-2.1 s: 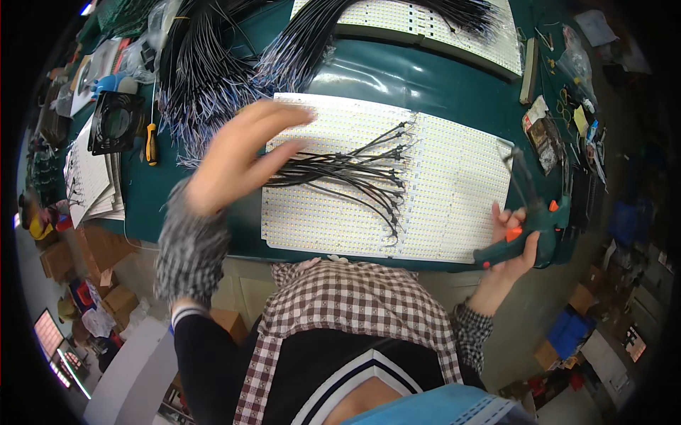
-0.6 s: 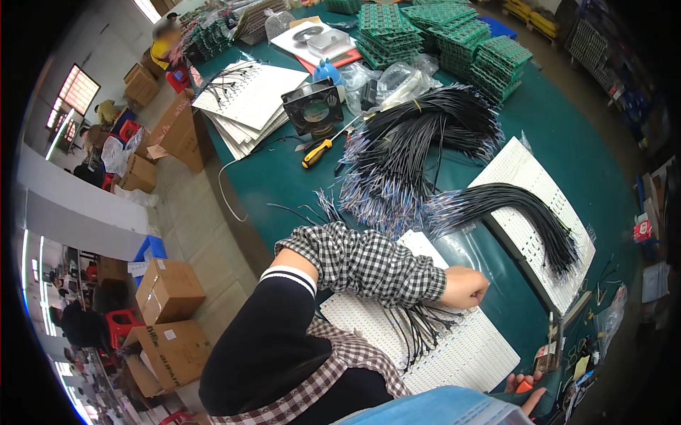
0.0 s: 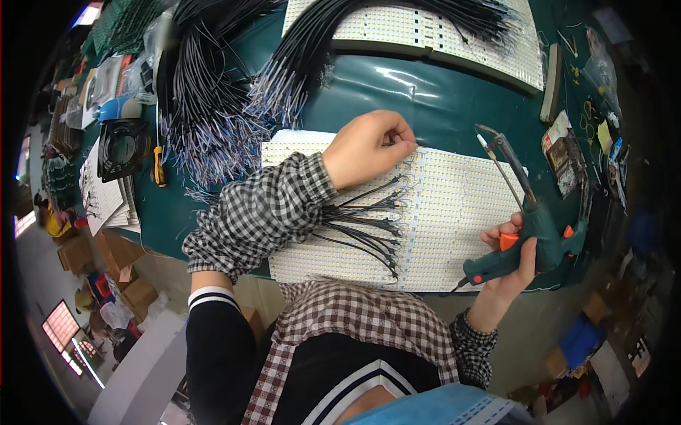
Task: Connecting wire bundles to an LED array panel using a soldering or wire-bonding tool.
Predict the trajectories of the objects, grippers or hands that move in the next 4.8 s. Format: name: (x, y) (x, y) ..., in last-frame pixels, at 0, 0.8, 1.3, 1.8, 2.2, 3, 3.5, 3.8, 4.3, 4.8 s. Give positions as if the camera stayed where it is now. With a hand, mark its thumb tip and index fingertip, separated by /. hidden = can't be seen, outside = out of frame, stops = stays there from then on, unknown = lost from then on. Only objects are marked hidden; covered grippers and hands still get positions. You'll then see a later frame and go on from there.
green soldering gun: (537, 234) (513, 237) (501, 239) (495, 237) (493, 237) (498, 238) (495, 236) (499, 238) (503, 238) (512, 244)
small bundle of black cables: (346, 220) (348, 223) (348, 224) (349, 223) (349, 222) (350, 222) (350, 221) (350, 221) (350, 221) (357, 232)
right hand: (534, 240)/(515, 216) (501, 253)/(495, 228) (482, 256)/(481, 233) (474, 256)/(477, 231) (471, 256)/(473, 237) (476, 255)/(478, 233) (476, 251)/(475, 230) (478, 254)/(478, 233) (482, 254)/(482, 233) (496, 259)/(492, 234)

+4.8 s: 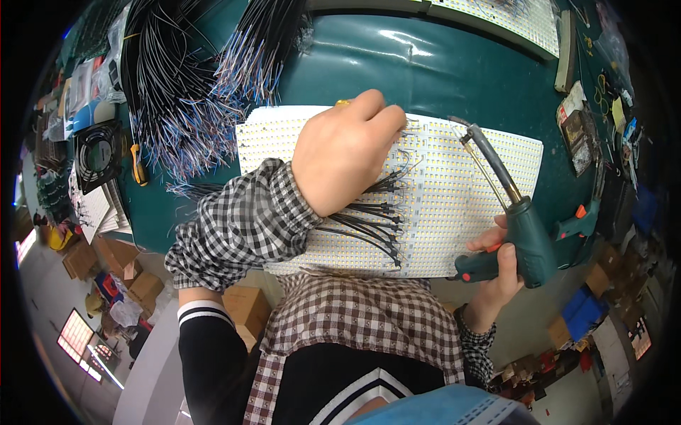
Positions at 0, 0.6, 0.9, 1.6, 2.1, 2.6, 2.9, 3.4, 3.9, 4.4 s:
green soldering gun: (525, 227) (523, 232) (514, 233) (508, 234) (503, 232) (509, 235) (519, 235) (524, 245) (528, 245) (522, 246)
small bundle of black cables: (351, 217) (347, 210) (347, 209) (348, 210) (348, 210) (348, 212) (242, 193) (244, 194) (249, 195) (238, 192)
left hand: (392, 134)/(391, 127) (406, 135)/(401, 128) (406, 134)/(400, 129) (405, 134)/(400, 130) (405, 134)/(400, 130) (405, 135)/(400, 128) (399, 181)/(397, 162) (396, 176)/(386, 171) (392, 152)/(400, 143) (404, 151)/(403, 143)
right hand: (508, 244)/(502, 215) (505, 250)/(501, 218) (494, 253)/(490, 223) (485, 253)/(483, 224) (478, 251)/(480, 225) (487, 253)/(483, 225) (499, 251)/(493, 225) (505, 260)/(501, 230) (513, 260)/(507, 229) (503, 263)/(502, 231)

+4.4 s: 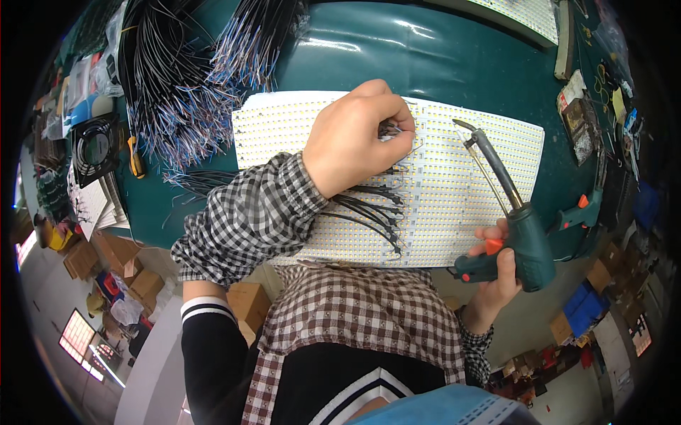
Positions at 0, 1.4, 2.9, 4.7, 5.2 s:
green soldering gun: (526, 233) (503, 231) (522, 244) (500, 246) (510, 247)
small bundle of black cables: (234, 178) (233, 178) (245, 178) (254, 175) (279, 178)
left hand: (403, 136)/(402, 128) (404, 135)/(401, 128) (400, 150)/(398, 140) (402, 148)/(398, 143) (392, 167)/(395, 155)
right hand: (506, 250)/(504, 218) (474, 251)/(478, 223) (501, 262)/(501, 229) (468, 264)/(474, 237) (486, 263)/(484, 236)

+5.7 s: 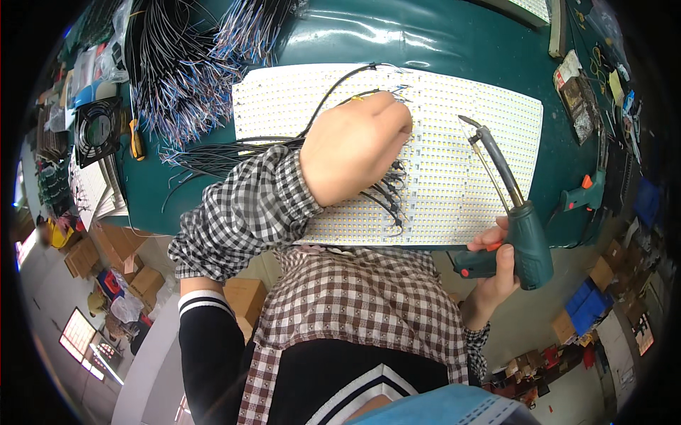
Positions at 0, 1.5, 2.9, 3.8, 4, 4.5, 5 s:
green soldering gun: (526, 231) (497, 224) (511, 221) (511, 225) (504, 224) (494, 224) (493, 222)
small bundle of black cables: (279, 143) (285, 137) (291, 143) (287, 135) stops
left hand: (401, 135)/(399, 128) (394, 130)/(394, 123) (375, 186)/(377, 174) (397, 134)/(395, 128) (393, 130)/(391, 128) stops
right hand: (503, 248)/(501, 218) (473, 241)/(470, 214) (489, 236)/(484, 209) (491, 240)/(488, 211) (481, 242)/(482, 210) (472, 241)/(468, 214) (470, 238)/(467, 213)

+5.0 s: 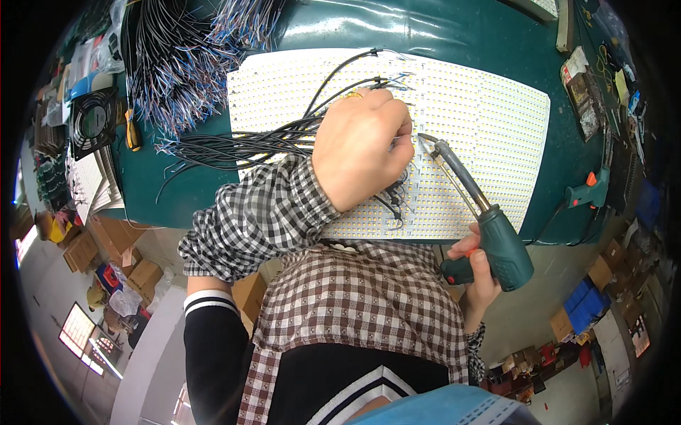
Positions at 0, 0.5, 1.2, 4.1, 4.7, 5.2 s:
green soldering gun: (500, 234) (495, 230) (503, 230) (500, 237) (516, 237) (519, 240)
small bundle of black cables: (292, 137) (291, 135) (288, 134) (283, 126) (280, 128) (264, 128)
left hand: (402, 134)/(399, 132) (401, 132)/(398, 130) (401, 137)/(402, 128) (395, 139)/(393, 135) (366, 203)/(374, 192) (349, 126)/(355, 116)
right hand: (476, 250)/(474, 223) (473, 247)/(470, 220) (475, 249)/(472, 224) (471, 253)/(472, 224) (494, 251)/(491, 221) (497, 254)/(497, 225)

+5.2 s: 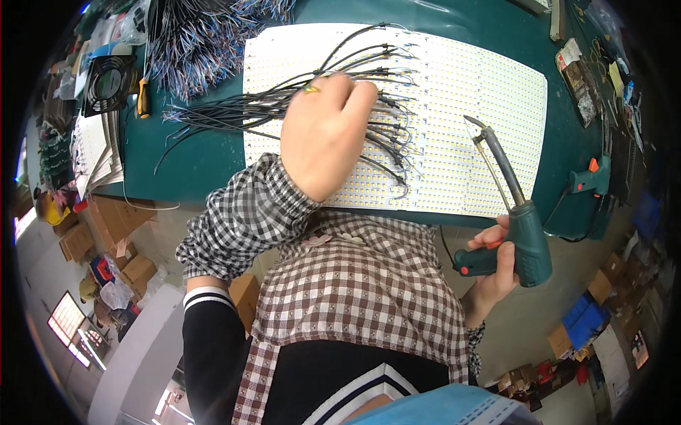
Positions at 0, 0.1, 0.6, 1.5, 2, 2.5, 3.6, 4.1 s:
green soldering gun: (527, 229) (527, 231) (527, 229) (526, 230) (520, 232) (505, 230) (501, 225) (514, 225)
small bundle of black cables: (279, 104) (279, 102) (290, 95) (292, 92) (298, 93) (296, 91) stops
left hand: (361, 109)/(367, 99) (373, 118)/(381, 109) (376, 189)/(386, 174) (401, 126)/(400, 120) (404, 130)/(400, 123) (403, 127)/(399, 120) (403, 125)/(399, 118) (389, 160)/(382, 150)
right hand: (506, 243)/(504, 216) (506, 244)/(504, 217) (507, 242)/(505, 215) (504, 245)/(504, 217) (497, 247)/(498, 218) (479, 247)/(481, 219) (476, 242)/(473, 217) (491, 241)/(487, 215)

